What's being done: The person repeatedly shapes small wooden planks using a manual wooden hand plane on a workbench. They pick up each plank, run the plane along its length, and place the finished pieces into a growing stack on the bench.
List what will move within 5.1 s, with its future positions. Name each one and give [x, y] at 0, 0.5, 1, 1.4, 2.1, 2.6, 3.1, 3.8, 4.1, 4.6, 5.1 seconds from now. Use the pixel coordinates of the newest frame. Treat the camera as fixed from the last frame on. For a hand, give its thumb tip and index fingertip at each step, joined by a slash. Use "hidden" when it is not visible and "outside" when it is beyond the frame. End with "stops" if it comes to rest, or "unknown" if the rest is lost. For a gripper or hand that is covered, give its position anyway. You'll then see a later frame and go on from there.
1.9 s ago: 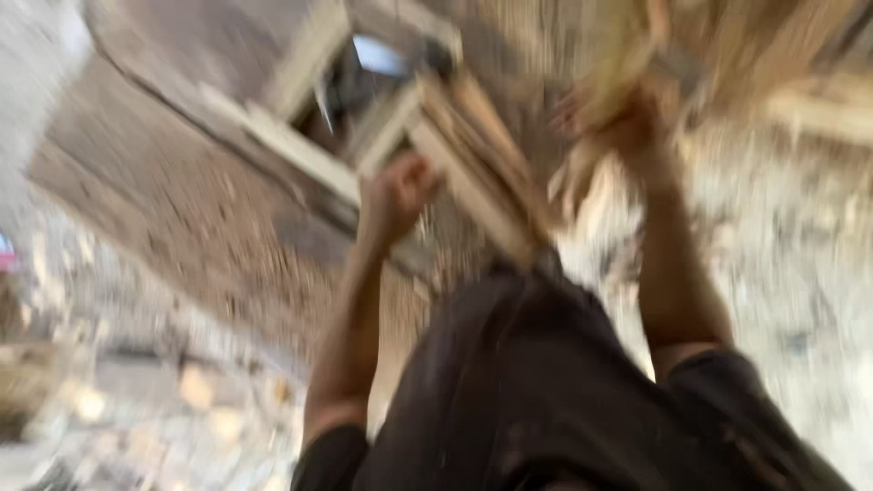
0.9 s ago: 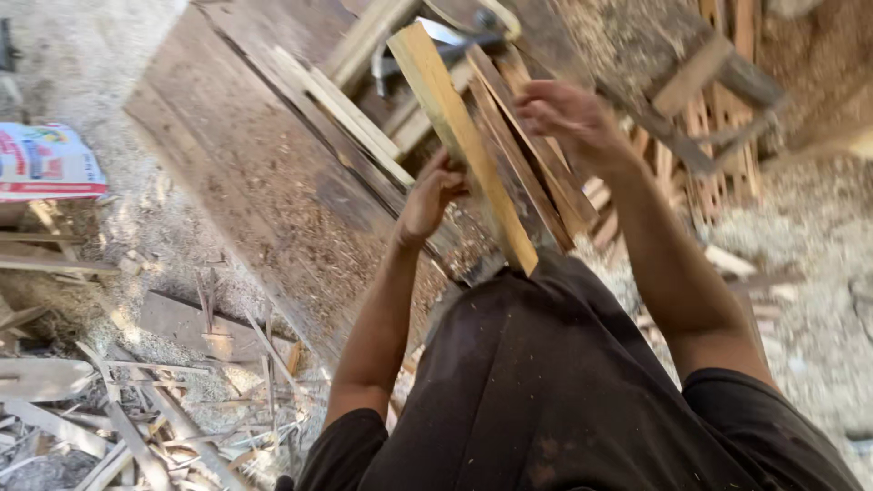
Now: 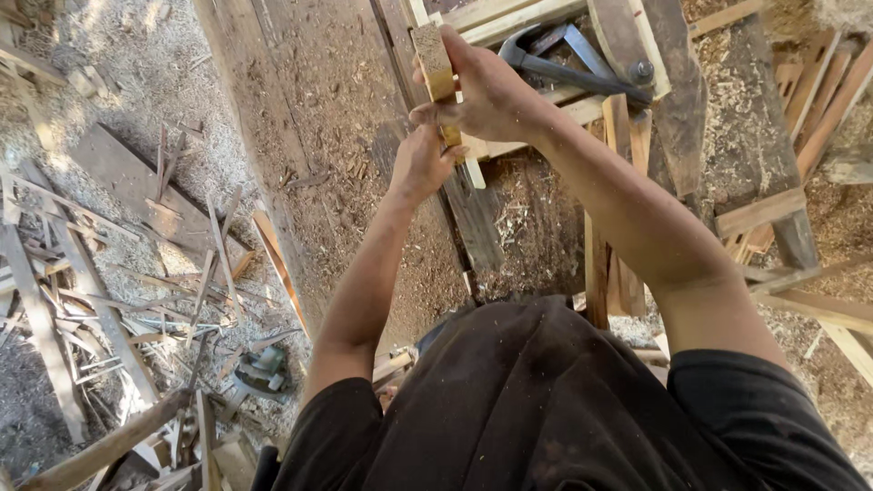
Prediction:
yellow plank with grey stain: [439, 85] [403, 47] [422, 121] [426, 91] [441, 7] [668, 400] hidden hidden hidden hidden hidden
orange-brown wooden plank: [596, 252] [596, 252] [596, 252] [596, 252] [596, 252] [592, 238] [566, 232] [427, 107] [436, 62] [416, 35] [393, 99]
left hand: [464, 149]/[447, 124] [435, 76]/[424, 60] [435, 167]/[420, 120] [454, 151]/[430, 111] [474, 79]/[455, 44] [593, 243]/[565, 240] [552, 251]/[554, 233] [459, 172]/[440, 145] [459, 140]/[436, 100] [443, 100]/[426, 64] [378, 88]/[380, 82]
right hand: [417, 119]/[425, 68] [393, 81]/[379, 30] unknown

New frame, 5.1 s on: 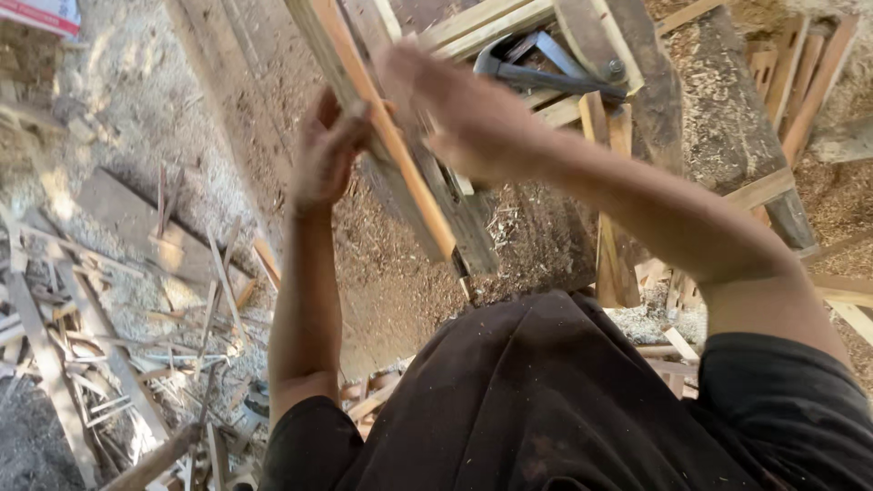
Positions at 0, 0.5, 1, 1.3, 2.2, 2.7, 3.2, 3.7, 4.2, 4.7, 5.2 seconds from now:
orange-brown wooden plank: [375, 123] [406, 106] [389, 63] [382, 73] [653, 350] hidden hidden hidden hidden hidden hidden
brown wooden plank: [606, 211] [606, 211] [606, 211] [606, 211] [588, 225] [486, 205] [407, 112] [395, 65] [361, 129] [401, 112] [393, 71]
left hand: [360, 113]/[362, 108] [439, 164]/[416, 139] [427, 131]/[404, 104] [426, 103]/[416, 82] [579, 243]/[577, 212] [505, 234]/[505, 211] [443, 166]/[420, 132] [433, 129]/[408, 96] [331, 85]/[363, 81] [446, 171]/[418, 137] [436, 142]/[413, 112]
right hand: [389, 152]/[366, 87] [390, 129]/[392, 86] [375, 87]/[376, 42] [415, 111]/[405, 34] [657, 334]/[668, 349] [494, 167]/[494, 111] [407, 132]/[393, 91] [394, 75]/[381, 30] [410, 189]/[355, 171] [382, 139]/[367, 85] [385, 89]/[377, 42]

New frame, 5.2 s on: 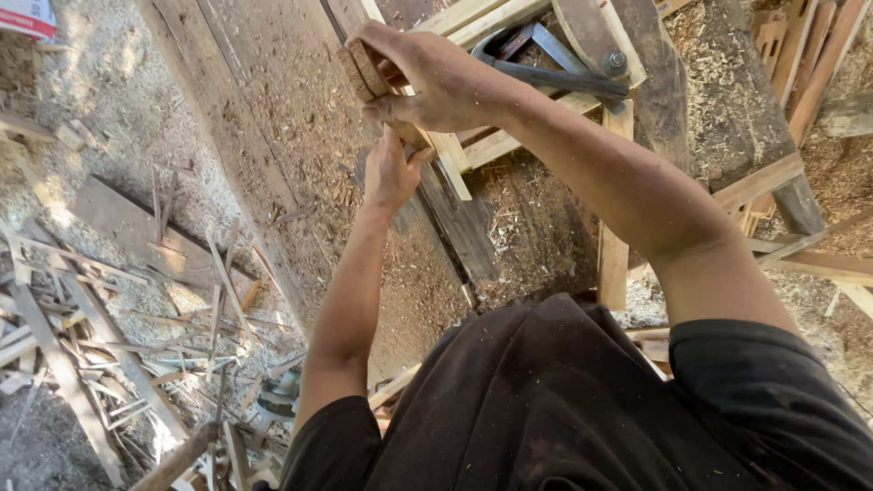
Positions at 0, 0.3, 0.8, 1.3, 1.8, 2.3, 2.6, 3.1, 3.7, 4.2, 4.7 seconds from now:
brown wooden plank: [379, 90] [351, 75] [815, 278] [652, 374] hidden hidden hidden hidden hidden hidden hidden
pale yellow wooden plank: [615, 205] [615, 205] [615, 205] [633, 247] [604, 212] [405, 142] [404, 105] [379, 57] [385, 139] [395, 99] [370, 85]
left hand: [428, 152]/[402, 123] [402, 106]/[383, 87] [639, 239]/[601, 194] [629, 264]/[627, 230] [551, 272]/[582, 219] [447, 201]/[422, 163] [449, 161]/[422, 138] [420, 106]/[397, 85] [423, 170]/[397, 137] [443, 155]/[415, 132] [413, 83]/[396, 65]
right hand: [371, 115]/[360, 66] [343, 99]/[321, 56] [767, 286]/[766, 286] [642, 345]/[691, 359] [667, 189]/[641, 146] [395, 166]/[386, 96] [402, 140]/[400, 101] [382, 92]/[367, 50] [379, 150]/[369, 68] [387, 131]/[393, 88] [376, 127]/[343, 42]

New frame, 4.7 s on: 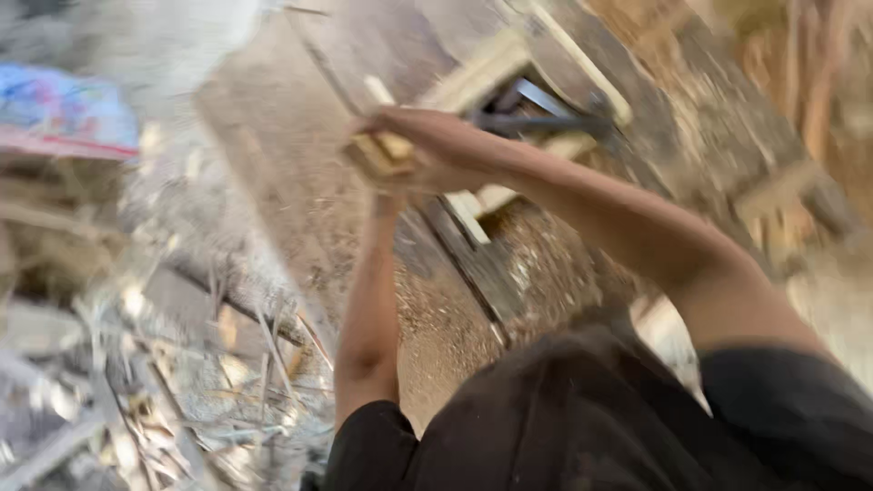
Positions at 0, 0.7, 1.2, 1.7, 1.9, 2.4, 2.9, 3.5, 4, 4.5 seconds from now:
pale yellow wooden plank: [382, 157] [591, 346] [701, 445] hidden hidden hidden hidden hidden hidden hidden
bundle of short wooden planks: [744, 416] [744, 416] [744, 416] [744, 416] [744, 416] [744, 416] [744, 416] [730, 438] [724, 428] [714, 430]
left hand: [419, 151]/[404, 139] outside outside outside outside [674, 433]/[664, 413] [782, 408]/[779, 384] unknown
right hand: [387, 189]/[354, 128] [734, 396]/[731, 407] [707, 425]/[726, 437] [692, 476]/outside outside outside [766, 472]/[793, 481] [732, 461]/[721, 466] [738, 450]/[725, 449] [744, 463]/[697, 443]

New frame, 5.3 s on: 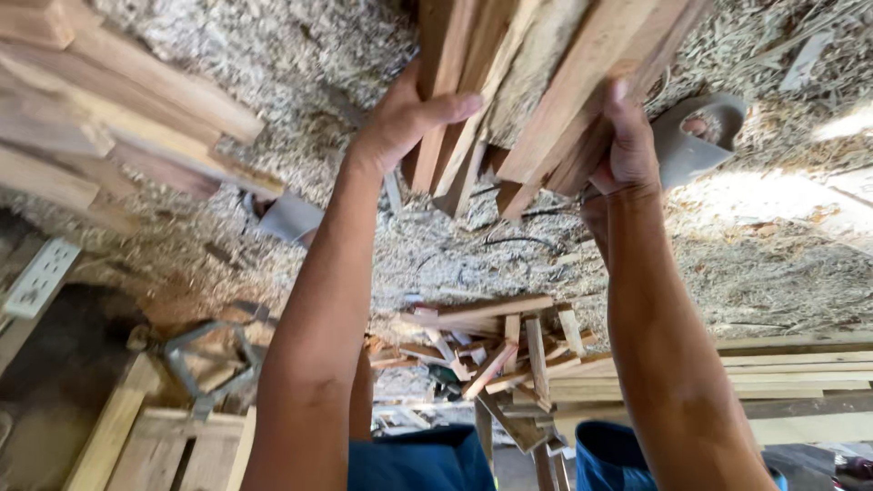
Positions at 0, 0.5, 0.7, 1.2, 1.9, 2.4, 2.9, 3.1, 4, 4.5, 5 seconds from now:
bundle of short wooden planks: [532, 89] [545, 184] [384, 254] outside outside outside outside outside outside outside outside
left hand: [534, 84]/outside [471, 302]/[430, 171] [364, 476]/[340, 377] outside outside outside outside outside outside outside outside
right hand: [610, 34]/[571, 18] [655, 255]/[570, 187] [538, 457]/[474, 324] outside outside outside outside outside outside outside outside

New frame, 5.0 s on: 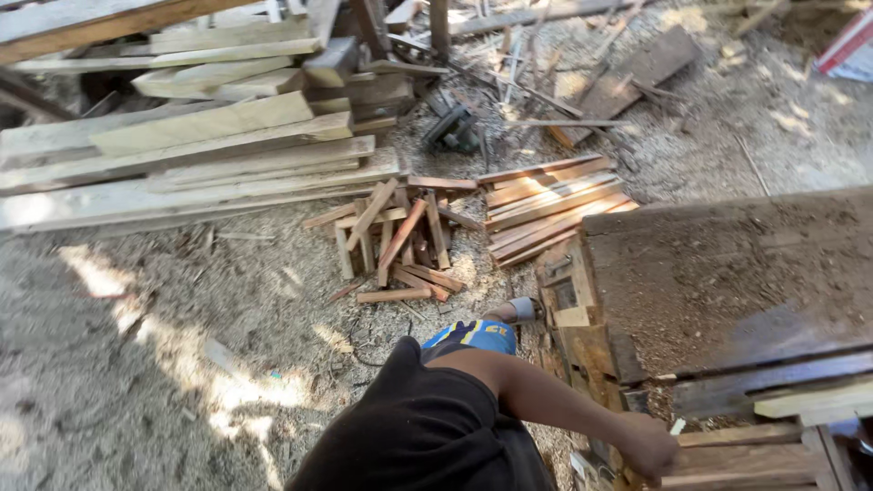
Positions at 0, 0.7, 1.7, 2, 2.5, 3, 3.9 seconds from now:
bundle of short wooden planks: [743, 461] outside stops
tan wooden plank: [743, 460] [788, 479] outside outside outside outside outside
left hand: [661, 490]/[656, 474] [697, 457]/[686, 459] [802, 410]/[840, 412] [803, 422]/[857, 412] [836, 423]/outside outside [799, 422]/[853, 411]
right hand: [713, 442]/[728, 470] outside outside outside outside outside outside

